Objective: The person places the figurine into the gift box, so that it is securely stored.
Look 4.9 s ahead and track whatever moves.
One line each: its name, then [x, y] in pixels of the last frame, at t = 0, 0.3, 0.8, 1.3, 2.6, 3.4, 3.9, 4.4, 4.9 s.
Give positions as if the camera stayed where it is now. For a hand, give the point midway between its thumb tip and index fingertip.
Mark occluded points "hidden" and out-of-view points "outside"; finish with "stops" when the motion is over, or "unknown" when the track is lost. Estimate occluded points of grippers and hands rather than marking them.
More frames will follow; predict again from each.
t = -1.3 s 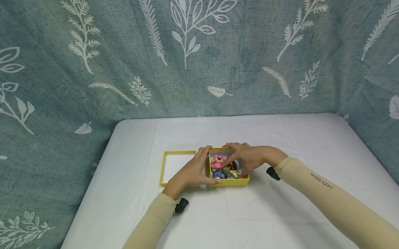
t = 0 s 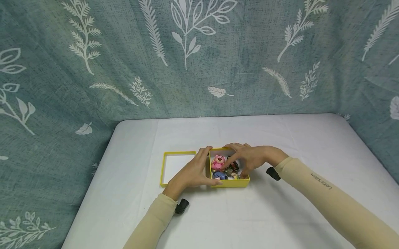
yellow gift box lid: [179, 169] [179, 169] [179, 169] [179, 169] [179, 169] [179, 169] [180, 168] [182, 160] [201, 156]
left hand: [221, 162] [220, 162] [219, 161] [188, 157] [179, 166] [177, 167] [177, 164] [180, 157] [197, 153]
right hand: [234, 172] [234, 172] [232, 163] [231, 160] [192, 167] [194, 167] [194, 166] [198, 159] [218, 155]

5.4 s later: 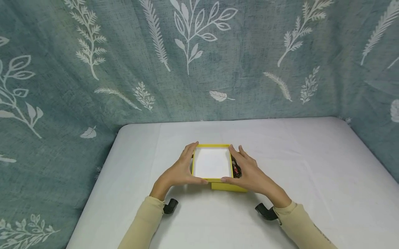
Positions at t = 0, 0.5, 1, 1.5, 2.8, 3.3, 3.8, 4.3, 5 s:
yellow gift box lid: [213, 163] [216, 162] [222, 156] [224, 151] [227, 135] [230, 139] [228, 143] [229, 144] [228, 148]
left hand: [208, 159] [210, 159] [214, 154] [216, 152] [216, 147] [214, 148] [213, 148] [215, 148] [217, 152]
right hand: [229, 161] [232, 160] [239, 155] [241, 152] [247, 143] [251, 144] [253, 149] [251, 144] [247, 149]

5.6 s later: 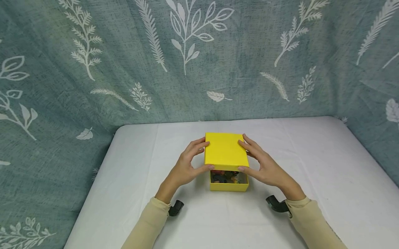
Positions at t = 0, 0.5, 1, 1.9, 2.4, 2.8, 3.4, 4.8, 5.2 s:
yellow gift box lid: [226, 151] [226, 153] [227, 162] [228, 163] [229, 163] [229, 164] [229, 167] stops
left hand: [216, 154] [215, 156] [216, 165] [219, 167] stops
right hand: [242, 154] [241, 156] [241, 165] [242, 165] [244, 165] [243, 167] stops

